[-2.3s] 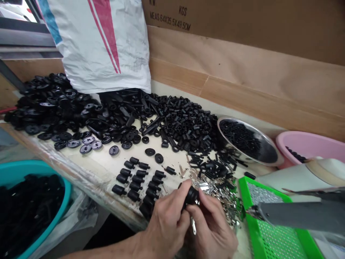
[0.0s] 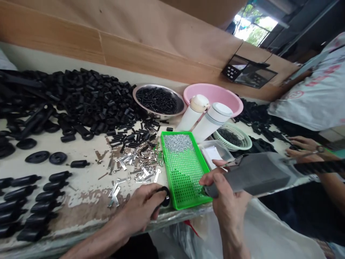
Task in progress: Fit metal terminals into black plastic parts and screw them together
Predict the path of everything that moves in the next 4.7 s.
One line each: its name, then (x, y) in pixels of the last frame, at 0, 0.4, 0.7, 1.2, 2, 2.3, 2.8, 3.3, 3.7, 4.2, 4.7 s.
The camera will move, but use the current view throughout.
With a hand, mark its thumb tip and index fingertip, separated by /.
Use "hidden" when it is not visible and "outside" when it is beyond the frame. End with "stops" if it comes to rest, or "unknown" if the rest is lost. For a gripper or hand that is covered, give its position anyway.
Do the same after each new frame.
gray electric screwdriver: (253, 175) (253, 176) (254, 177) (254, 175) (207, 167) (210, 164) (246, 158) (243, 156) (254, 156) (237, 169) (215, 186)
left hand: (169, 190)/(163, 205) (169, 192)/(164, 205) (170, 192)/(166, 203) (170, 193)/(167, 204) (168, 191)/(167, 202) (169, 191)/(167, 203) (171, 191)/(171, 201) (171, 190)/(171, 199) (171, 191)/(170, 201) (169, 192)/(168, 204) (169, 191)/(169, 204)
right hand: (215, 171)/(217, 160) (215, 173)/(215, 161) (214, 174)/(216, 165) (218, 171)/(218, 160) (183, 170)/(183, 156) (177, 169)/(178, 162) (211, 158)/(212, 152) (209, 157)/(210, 151) (219, 157)/(220, 149) unknown

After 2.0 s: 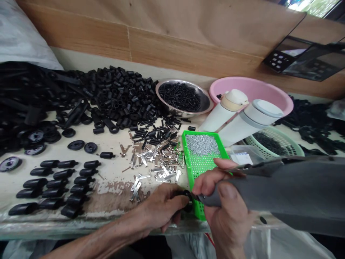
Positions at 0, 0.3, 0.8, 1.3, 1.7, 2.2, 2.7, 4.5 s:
gray electric screwdriver: (280, 191) (278, 186) (324, 180) (315, 176) outside (323, 198) (290, 219) (209, 138)
left hand: (191, 197)/(189, 208) (192, 197)/(189, 209) (196, 198)/(194, 207) (195, 197)/(193, 205) (195, 197)/(193, 207) (193, 198)/(191, 211) (193, 197)/(191, 210) outside
right hand: (221, 181)/(219, 163) (210, 177)/(211, 169) (254, 170)/(254, 161) (249, 167)/(250, 159) (269, 171)/(270, 159) unknown

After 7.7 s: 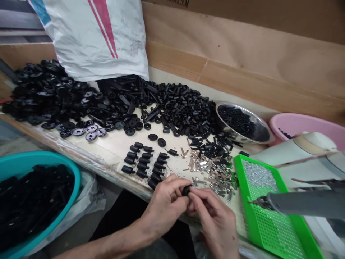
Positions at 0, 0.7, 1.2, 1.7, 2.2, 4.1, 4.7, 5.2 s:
round black plastic disc: (187, 191) (188, 191) (189, 194) (189, 198) (189, 196) hidden (202, 184) (218, 182)
black plastic cylinder with stem: (173, 153) (173, 153) (173, 153) (173, 153) (173, 153) (173, 153) (175, 152) (191, 169)
flat metal terminal: (191, 189) (193, 191) (193, 193) (193, 194) (193, 195) hidden hidden (208, 180)
left hand: (186, 198)/(194, 186) (191, 194)/(196, 183) (193, 191)/(196, 186) (192, 195)/(197, 194) (191, 191)/(191, 188) (172, 137)/(173, 134) (175, 154)/(175, 154) (194, 170)/(196, 166)
right hand: (195, 198)/(188, 194) (200, 197)/(194, 188) (198, 198)/(190, 189) (198, 196)/(190, 193) (195, 197)/(192, 196) unknown

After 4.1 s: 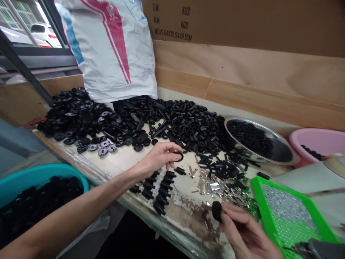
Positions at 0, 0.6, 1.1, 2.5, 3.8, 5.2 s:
round black plastic disc: hidden (214, 212) (231, 212) (198, 208) (196, 211) (203, 214)
black plastic cylinder with stem: (181, 171) (182, 170) (202, 193) (189, 216) (187, 215) (189, 223)
flat metal terminal: hidden hidden (220, 208) (200, 224) (200, 225) (207, 211)
left hand: (178, 155)/(180, 152) (183, 173)/(182, 173) (203, 196)/(205, 191) (189, 207)/(195, 212) (192, 212)/(195, 209) (196, 217)/(202, 225)

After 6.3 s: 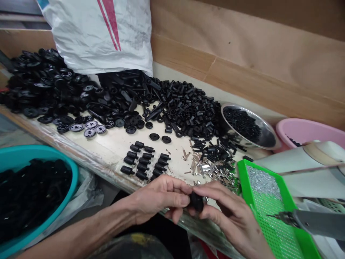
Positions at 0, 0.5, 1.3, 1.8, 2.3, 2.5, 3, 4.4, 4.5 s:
round black plastic disc: (197, 201) (195, 193) (197, 206) (197, 200) (200, 192) (200, 193) (197, 196) (194, 193) (194, 194)
black plastic cylinder with stem: (190, 201) (187, 192) (188, 204) (187, 200) (190, 191) (190, 191) (190, 197) (185, 191) (186, 192)
flat metal terminal: (202, 192) (202, 194) (203, 197) (203, 198) (196, 202) (196, 202) (204, 196) (199, 193) (201, 195)
left hand: (193, 202)/(196, 205) (193, 200)/(191, 191) (198, 216)/(193, 208) (189, 195)/(192, 202) (194, 196)/(198, 191) (194, 197)/(199, 185) (194, 196)/(195, 194) (190, 197)/(191, 189) (189, 194)/(191, 190)
right hand: (200, 209)/(194, 192) (197, 201)/(194, 185) (198, 211)/(192, 194) (200, 208)/(194, 191) (201, 200)/(200, 182) (202, 201)/(200, 183) (202, 203)/(199, 188) (196, 199)/(192, 184) (196, 201)/(192, 185)

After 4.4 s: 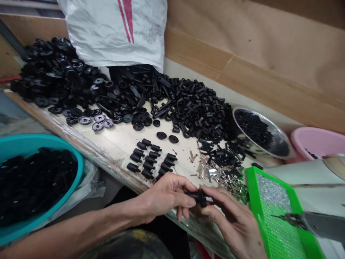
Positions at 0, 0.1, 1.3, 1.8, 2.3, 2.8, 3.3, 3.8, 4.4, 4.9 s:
round black plastic disc: (202, 199) (203, 200) (204, 198) (205, 199) (207, 201) (200, 191) (203, 193) (203, 200) (205, 201) (204, 203)
left hand: (199, 203)/(199, 194) (198, 199)/(200, 195) (199, 196)/(199, 196) (200, 192)/(199, 193) (199, 190)/(199, 207) (196, 180)/(199, 198) (202, 199)/(198, 192) (199, 199)/(200, 201) (200, 205)/(204, 209) (201, 207)/(201, 216)
right hand: (204, 205)/(201, 189) (204, 206)/(201, 190) (205, 206)/(204, 190) (208, 206)/(205, 191) (208, 208)/(207, 193) (205, 202)/(205, 188) (206, 200)/(205, 182) (206, 207)/(202, 190) (206, 208)/(203, 192) (207, 211)/(203, 193)

